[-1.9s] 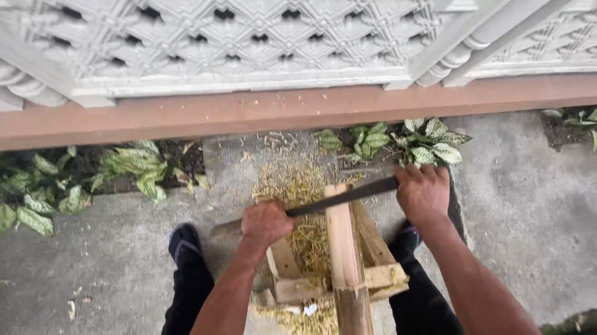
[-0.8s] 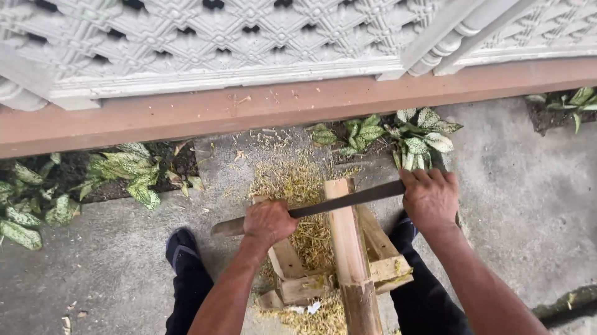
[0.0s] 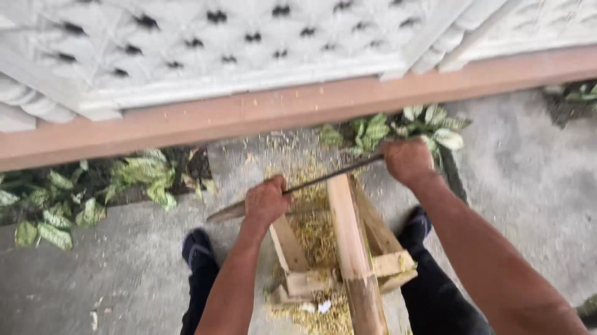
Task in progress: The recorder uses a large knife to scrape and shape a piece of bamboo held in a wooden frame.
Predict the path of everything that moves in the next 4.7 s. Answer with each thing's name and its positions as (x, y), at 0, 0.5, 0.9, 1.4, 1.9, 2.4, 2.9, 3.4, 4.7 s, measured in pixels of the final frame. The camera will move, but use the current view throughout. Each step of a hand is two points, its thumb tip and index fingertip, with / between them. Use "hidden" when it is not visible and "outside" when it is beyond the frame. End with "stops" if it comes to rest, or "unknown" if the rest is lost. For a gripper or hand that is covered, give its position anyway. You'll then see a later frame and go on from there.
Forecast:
large machete knife with wooden handle: (312, 182) (318, 170) (321, 177) (317, 239) (312, 214) (311, 208) (303, 199) (306, 206) (316, 226)
partly shaved bamboo pole: (358, 274) (357, 261) (356, 258) (355, 264) stops
left hand: (288, 194)/(282, 191) (294, 199)/(286, 209) (297, 196)/(288, 205) (301, 249)/(285, 253) (297, 221)/(280, 230) (293, 221)/(275, 229) (285, 213)/(270, 218) (287, 220)/(272, 229) (291, 240)/(275, 250)
right hand: (394, 142)/(387, 141) (323, 218)/(357, 179) (332, 212)/(351, 183) (374, 221)/(379, 207) (368, 199)/(375, 182) (364, 192)/(373, 178) (353, 183)/(359, 163) (353, 193)/(359, 177) (363, 213)/(371, 190)

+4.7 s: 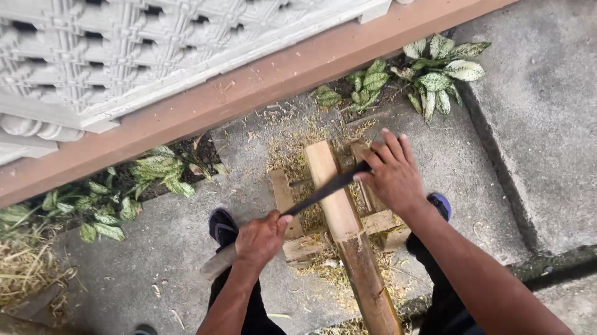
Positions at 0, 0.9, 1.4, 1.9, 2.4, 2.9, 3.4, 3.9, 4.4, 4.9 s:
large machete knife with wooden handle: (308, 201) (286, 160) (292, 176) (316, 237) (318, 233) (315, 235) (324, 249) (272, 237) (283, 219) (293, 188)
left hand: (287, 219)/(276, 229) (274, 172)/(266, 183) (277, 188)/(268, 201) (303, 243)/(288, 248) (307, 243)/(293, 248) (301, 245)/(290, 249) (313, 265)/(307, 274) (276, 259)/(289, 273) (284, 237)/(296, 253) (282, 211)/(279, 228)
right hand: (352, 181)/(360, 155) (331, 128)/(339, 100) (348, 148)/(353, 123) (369, 212)/(377, 186) (368, 205)/(376, 182) (369, 214)/(375, 188) (359, 212)/(365, 188) (337, 222)/(350, 184) (325, 218)/(353, 180) (337, 187)/(352, 165)

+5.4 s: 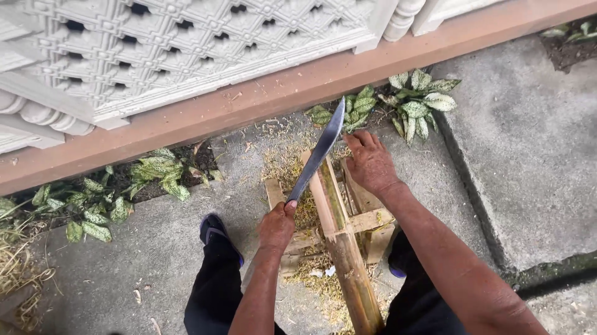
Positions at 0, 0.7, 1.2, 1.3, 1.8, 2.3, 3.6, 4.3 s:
large machete knife with wooden handle: (298, 189) (290, 167) (289, 162) (291, 164) (311, 220) (298, 179) (314, 228) (303, 207)
left hand: (293, 200)/(288, 210) (282, 173)/(272, 184) (283, 169)/(267, 180) (284, 170)/(268, 180) (303, 229)/(287, 239) (289, 188)/(275, 198) (303, 236)/(287, 243) (290, 215)/(276, 223)
right hand: (349, 160)/(349, 136) (336, 142)/(337, 119) (333, 142)/(343, 119) (334, 146)/(345, 125) (358, 204)/(369, 183) (344, 162)/(357, 145) (362, 215)/(371, 195) (347, 187)/(362, 172)

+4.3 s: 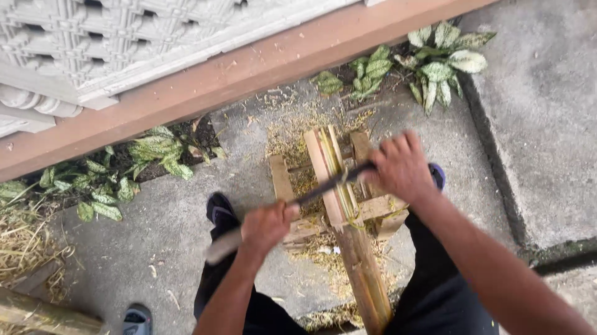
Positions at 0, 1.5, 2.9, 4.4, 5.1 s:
large machete knife with wooden handle: (310, 196) (320, 226) (316, 205) (317, 188) (303, 158)
left hand: (295, 205)/(281, 213) (311, 233)/(294, 242) (310, 214)/(290, 227) (305, 200)/(289, 208) (297, 168)/(285, 179)
right hand: (359, 175)/(375, 157) (374, 206)/(383, 183) (367, 180)/(378, 164) (372, 166)/(386, 147) (357, 135)/(368, 109)

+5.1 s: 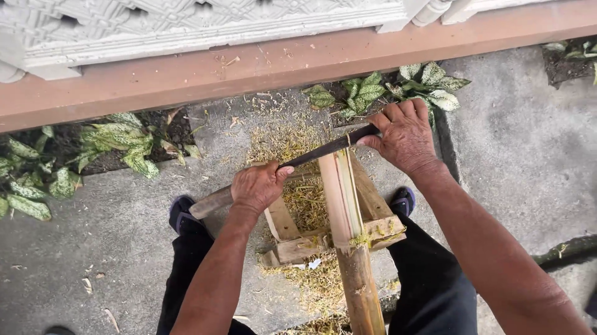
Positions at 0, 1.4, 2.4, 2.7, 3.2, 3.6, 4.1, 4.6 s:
large machete knife with wooden handle: (300, 159) (286, 213) (295, 186) (302, 233) (292, 226) (298, 229) (296, 158) (308, 191)
left hand: (291, 170)/(275, 179) (273, 224)/(257, 230) (280, 197)/(263, 206) (282, 240)/(265, 246) (272, 240)/(255, 245) (280, 238)/(263, 250) (296, 168)/(275, 176) (308, 197)/(288, 208)
right hand: (361, 143)/(372, 119) (347, 209)/(359, 193) (362, 164)/(366, 148) (364, 217)/(366, 199) (355, 214)/(353, 193) (355, 206)/(354, 187) (342, 143)/(348, 121) (352, 172)/(354, 157)

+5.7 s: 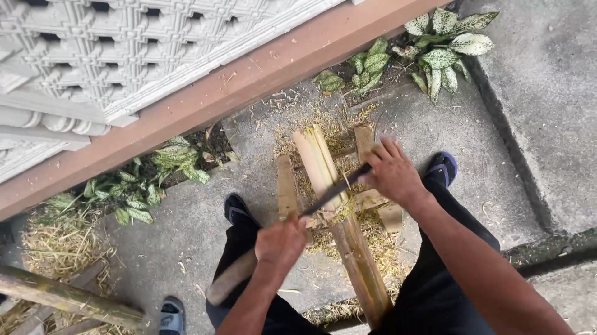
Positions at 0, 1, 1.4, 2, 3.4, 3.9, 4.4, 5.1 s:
large machete knife with wooden handle: (312, 210) (307, 234) (295, 220) (298, 216) (307, 240) (310, 238) (308, 248) (304, 259)
left hand: (305, 214)/(292, 224) (296, 237)/(285, 245) (295, 227)/(289, 226) (296, 231)/(284, 240) (307, 254)/(305, 257) (307, 258)/(307, 262) (307, 259)/(304, 267) (298, 264)/(296, 274)
right hand: (361, 186)/(366, 159) (450, 227)/(469, 208) (443, 223)/(460, 207) (351, 195)/(360, 176) (326, 214)/(341, 194) (331, 212)/(342, 193) (330, 223)/(339, 204) (341, 239)/(347, 220)

